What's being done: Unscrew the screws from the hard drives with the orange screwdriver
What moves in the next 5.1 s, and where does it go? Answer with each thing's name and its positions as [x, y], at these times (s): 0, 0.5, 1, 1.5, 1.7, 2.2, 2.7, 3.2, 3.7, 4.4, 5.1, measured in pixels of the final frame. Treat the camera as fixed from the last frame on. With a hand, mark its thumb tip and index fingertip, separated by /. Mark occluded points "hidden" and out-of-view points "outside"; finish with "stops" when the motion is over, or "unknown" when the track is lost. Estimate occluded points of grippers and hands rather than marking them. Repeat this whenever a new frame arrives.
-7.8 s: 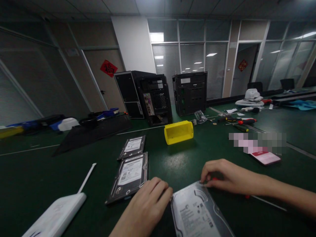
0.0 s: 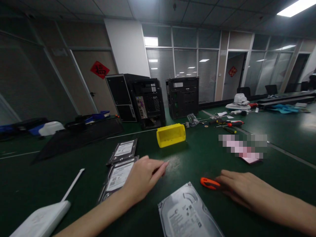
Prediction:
orange and black screwdriver: [215, 185] [193, 139] [186, 145] [181, 135] [197, 133] [187, 150] [189, 149] [186, 154] [185, 154] [183, 155] [181, 155]
left hand: [168, 164]/[163, 174] [160, 174]/[161, 199] [159, 181]/[152, 211] [161, 183]/[156, 211] [177, 218]/[177, 186] [182, 230]/[181, 190] [182, 229]/[180, 188] [181, 230]/[180, 190] [182, 228]/[180, 190] stops
right hand: [232, 194]/[217, 186] [194, 143]/[193, 137] [187, 143]/[187, 145] [178, 136]/[180, 137] [185, 130]/[187, 130] [178, 139]/[181, 142] [184, 136]/[184, 141] [186, 140]/[185, 141] [188, 132]/[183, 139] [186, 131]/[182, 141] [185, 131]/[176, 141]

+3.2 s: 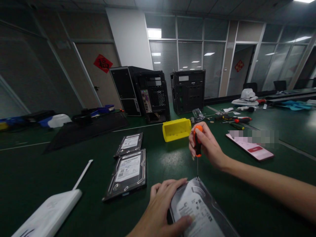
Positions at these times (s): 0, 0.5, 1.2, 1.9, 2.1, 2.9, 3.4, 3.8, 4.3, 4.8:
orange and black screwdriver: [198, 146] [198, 146] [197, 147] [194, 148] [194, 148] [201, 162] [212, 174] stops
right hand: [197, 132]/[195, 134] [200, 124]/[194, 131] [198, 123]/[193, 133] [196, 123]/[186, 133] [193, 126]/[190, 133] [198, 164]/[195, 163] [199, 182]/[196, 181] [202, 181]/[195, 183] [199, 181]/[199, 179] [211, 182]/[201, 172]

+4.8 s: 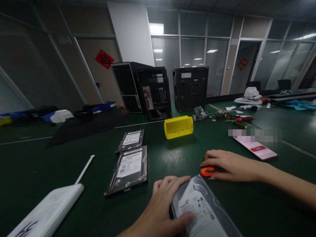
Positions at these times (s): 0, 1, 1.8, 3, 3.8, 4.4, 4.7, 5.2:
orange and black screwdriver: [212, 172] [207, 143] [201, 143] [200, 141] [205, 138] [204, 139] [200, 145] [195, 145]
left hand: [194, 219]/[191, 180] [199, 202]/[199, 177] [200, 203]/[200, 177] [199, 171]/[203, 172] [199, 171]/[202, 176] [198, 173]/[202, 177] [196, 175]/[200, 178] [195, 176]/[199, 179]
right hand: [213, 180]/[203, 170] [207, 133]/[201, 125] [204, 119]/[192, 125] [201, 119]/[191, 127] [206, 120]/[201, 128] [205, 122]/[200, 130] [200, 123]/[193, 130] [194, 119]/[184, 134]

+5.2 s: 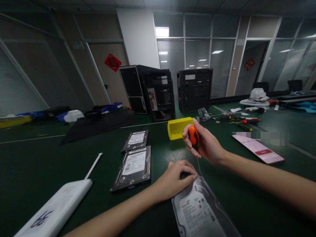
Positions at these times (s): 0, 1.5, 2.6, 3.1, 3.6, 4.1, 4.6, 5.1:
orange and black screwdriver: [196, 146] [201, 142] [209, 159] [244, 190] stops
left hand: [197, 177]/[201, 180] [207, 178]/[208, 180] [202, 177]/[202, 176] [196, 161]/[196, 167] [194, 168]/[192, 176] [192, 166]/[191, 178] [185, 230]/[193, 170] outside/[222, 212]
right hand: [196, 121]/[185, 135] [193, 125]/[186, 128] [195, 141]/[193, 142] [198, 162]/[194, 162] [196, 176]/[201, 177] [198, 179]/[200, 174] [200, 180]/[201, 175] [204, 181]/[203, 178]

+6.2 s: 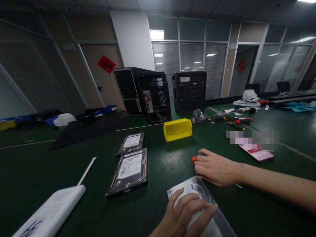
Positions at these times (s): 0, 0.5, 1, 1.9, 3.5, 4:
right hand: [200, 179]/[201, 177] [201, 179]/[198, 179] [200, 180]/[202, 176] [197, 183]/[200, 176] [198, 180]/[202, 176] [197, 168]/[198, 166]

